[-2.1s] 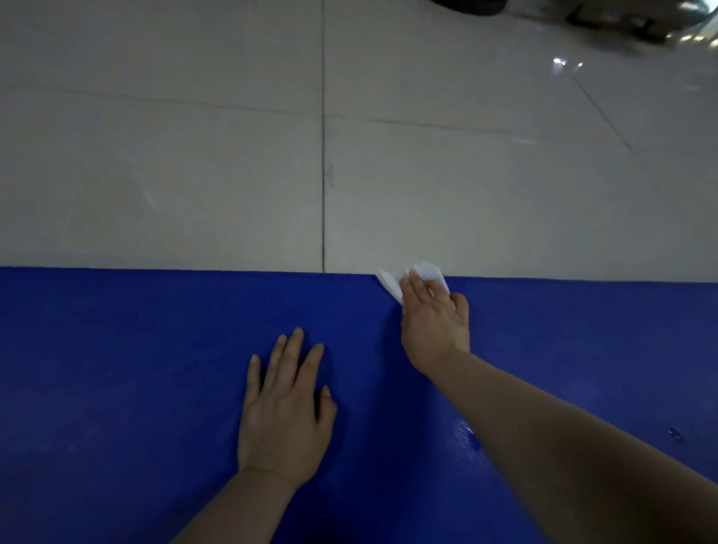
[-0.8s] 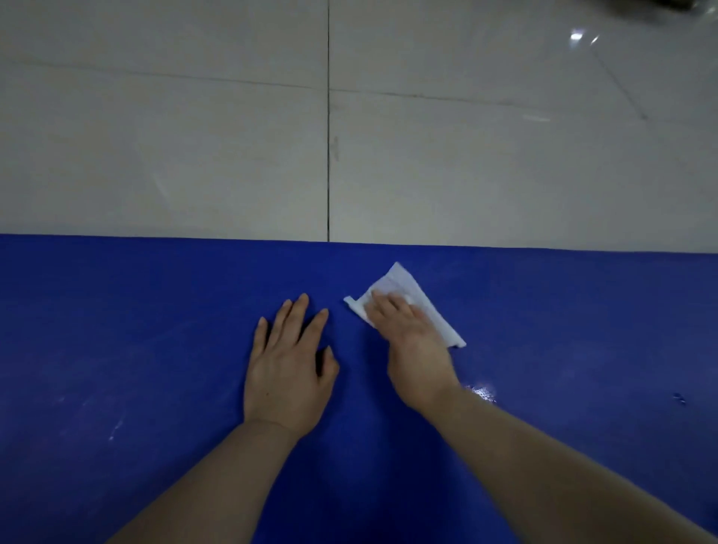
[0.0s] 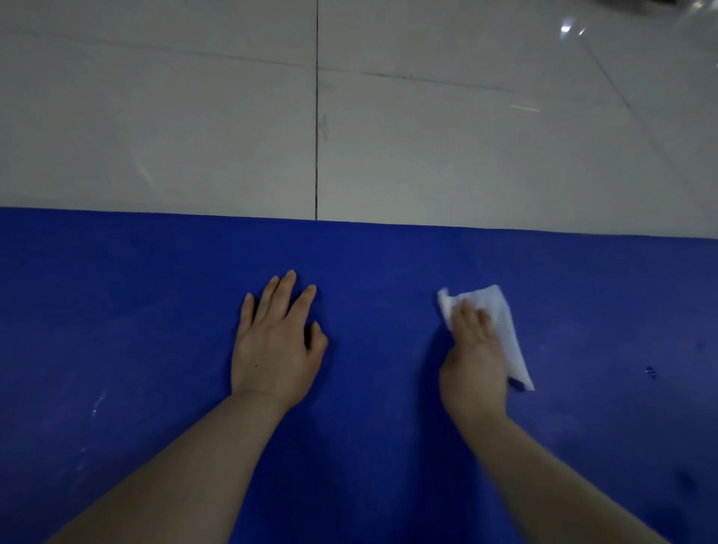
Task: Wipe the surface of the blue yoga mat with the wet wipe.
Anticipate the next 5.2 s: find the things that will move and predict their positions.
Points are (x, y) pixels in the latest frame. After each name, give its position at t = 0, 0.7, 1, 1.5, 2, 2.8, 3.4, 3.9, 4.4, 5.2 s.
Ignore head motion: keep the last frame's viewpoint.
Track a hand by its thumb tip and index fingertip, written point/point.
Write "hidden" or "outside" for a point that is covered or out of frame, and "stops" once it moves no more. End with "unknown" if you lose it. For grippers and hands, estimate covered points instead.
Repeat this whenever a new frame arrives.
white wet wipe: (488, 323) (393, 252) (413, 229) (410, 253) (408, 286) (415, 350) (500, 360) (351, 363) (361, 363) (477, 379)
left hand: (313, 320)/(306, 281) (314, 324)/(307, 290) (314, 323)/(307, 292) (312, 324)/(307, 293) (314, 322)/(307, 287) (311, 321)/(305, 282) (300, 330)/(306, 304) (285, 387)/(291, 357) stops
right hand: (459, 351)/(460, 300) (373, 270)/(369, 244) (439, 265)/(408, 227) (435, 307)/(405, 261) (426, 349)/(402, 303) (401, 391)/(379, 335) (482, 395)/(477, 340) (330, 394)/(317, 354) (338, 430)/(332, 357) (475, 456)/(450, 388)

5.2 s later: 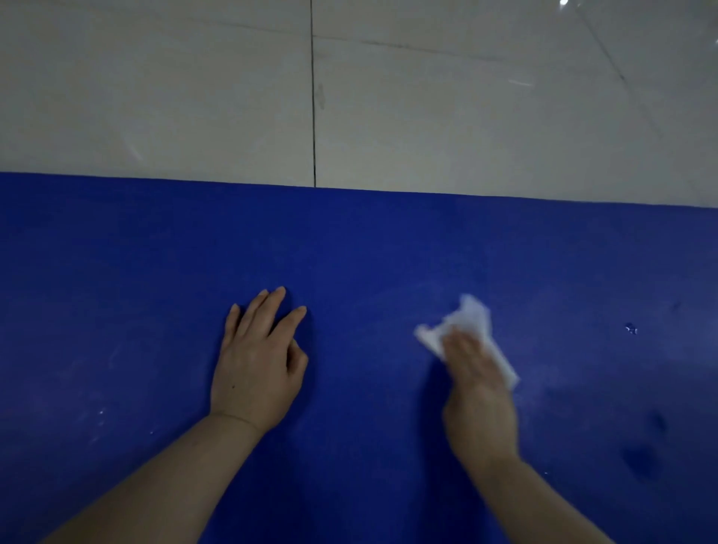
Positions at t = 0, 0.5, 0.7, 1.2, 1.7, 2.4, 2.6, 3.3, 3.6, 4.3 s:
white wet wipe: (469, 334) (505, 350) (444, 354) (453, 365) (448, 376) (337, 419) (485, 389) (465, 411) (384, 445) (420, 381)
left hand: (290, 340)/(295, 314) (290, 339)/(294, 315) (294, 337)/(294, 315) (291, 380)/(294, 355) (282, 373)/(291, 341) (278, 373)/(288, 341) (278, 375)/(289, 343) (268, 422)/(276, 385) stops
right hand: (466, 403)/(444, 343) (489, 389)/(478, 343) (425, 418)/(413, 354) (433, 422)/(420, 361) (436, 433)/(420, 370) (313, 505)/(293, 436) (473, 450)/(464, 390) (471, 473)/(455, 417) (364, 510)/(346, 448) (431, 438)/(403, 388)

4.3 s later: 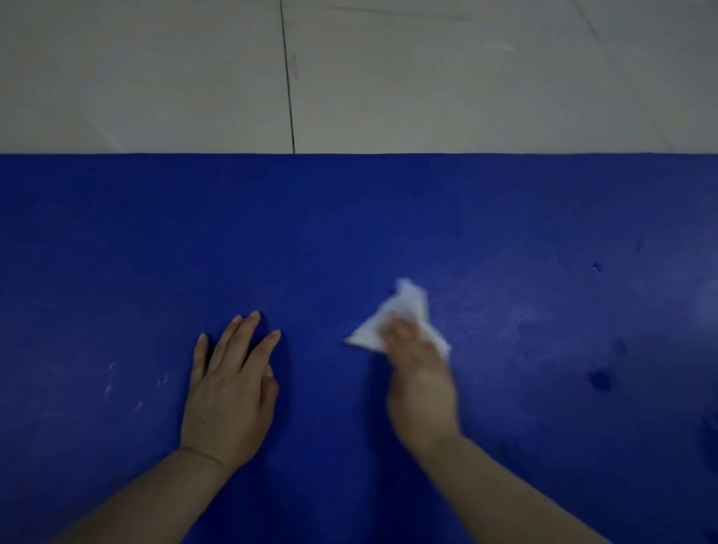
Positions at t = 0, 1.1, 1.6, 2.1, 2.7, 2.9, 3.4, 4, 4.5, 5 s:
white wet wipe: (402, 323) (484, 394) (481, 411) (488, 437) (357, 478) (433, 454) (457, 485) (510, 484) (479, 510) (388, 512)
left hand: (264, 367)/(268, 337) (268, 384)/(270, 350) (275, 427)/(280, 388) (269, 480)/(275, 431) (269, 481)/(274, 429) (266, 479)/(275, 429) (268, 523)/(281, 466) (267, 523)/(280, 465) outside/(280, 495) outside/(279, 496)
right hand: (414, 371)/(386, 331) (481, 453)/(471, 388) (472, 466)/(461, 406) (469, 491)/(462, 433) outside/(317, 504) (446, 513)/(419, 456) (474, 542)/(448, 486) outside/(494, 481) outside/(456, 500) outside

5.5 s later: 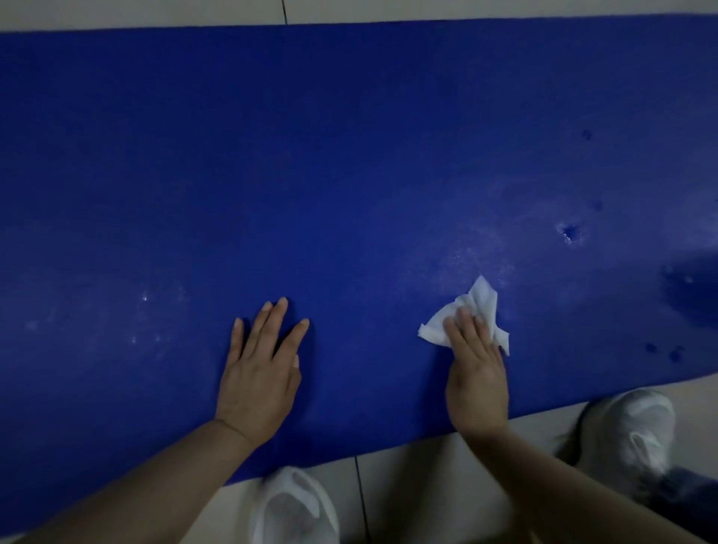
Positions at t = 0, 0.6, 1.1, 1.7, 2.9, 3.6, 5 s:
white wet wipe: (468, 319) (404, 404) (418, 397) (467, 401) (377, 413) (456, 328) (472, 147)
left hand: (290, 355)/(299, 320) (295, 357)/(303, 320) (292, 358)/(301, 323) (290, 360)/(298, 327) (291, 360)/(300, 325) (292, 361)/(302, 324) (411, 101)/(407, 60)
right hand: (464, 361)/(452, 314) (386, 452)/(368, 417) (402, 438)/(395, 399) (479, 434)/(461, 431) (365, 462)/(346, 443) (462, 343)/(449, 330) (478, 115)/(460, 119)

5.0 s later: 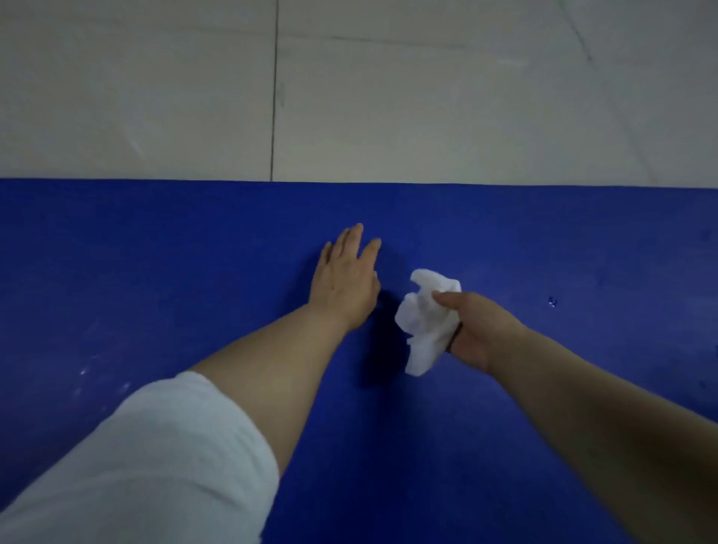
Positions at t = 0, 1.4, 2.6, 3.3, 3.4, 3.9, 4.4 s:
white wet wipe: (427, 317) (387, 202) (466, 209) (496, 230) (445, 226) (495, 236) (518, 244)
left hand: (371, 266)/(370, 228) (365, 252)/(360, 236) stops
right hand: (432, 291)/(419, 286) (371, 215)/(362, 196) (470, 223)/(458, 198) (483, 237)/(485, 206) (435, 243)/(423, 205) (476, 247)/(478, 216) (495, 253)/(500, 221)

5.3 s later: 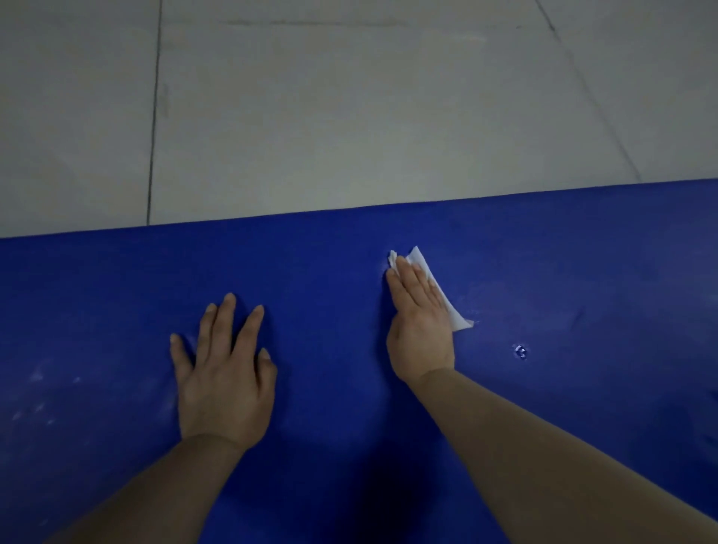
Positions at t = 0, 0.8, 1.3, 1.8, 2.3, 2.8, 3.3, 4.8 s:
white wet wipe: (426, 288) (462, 281) (429, 254) (415, 255) (372, 280) (342, 288) (437, 289) (492, 325)
right hand: (412, 308)/(399, 267) (477, 343)/(455, 276) (450, 311)/(432, 249) (443, 313)/(421, 254) (426, 336)/(371, 282) (363, 336)/(339, 284) (441, 333)/(417, 277) (505, 377)/(454, 317)

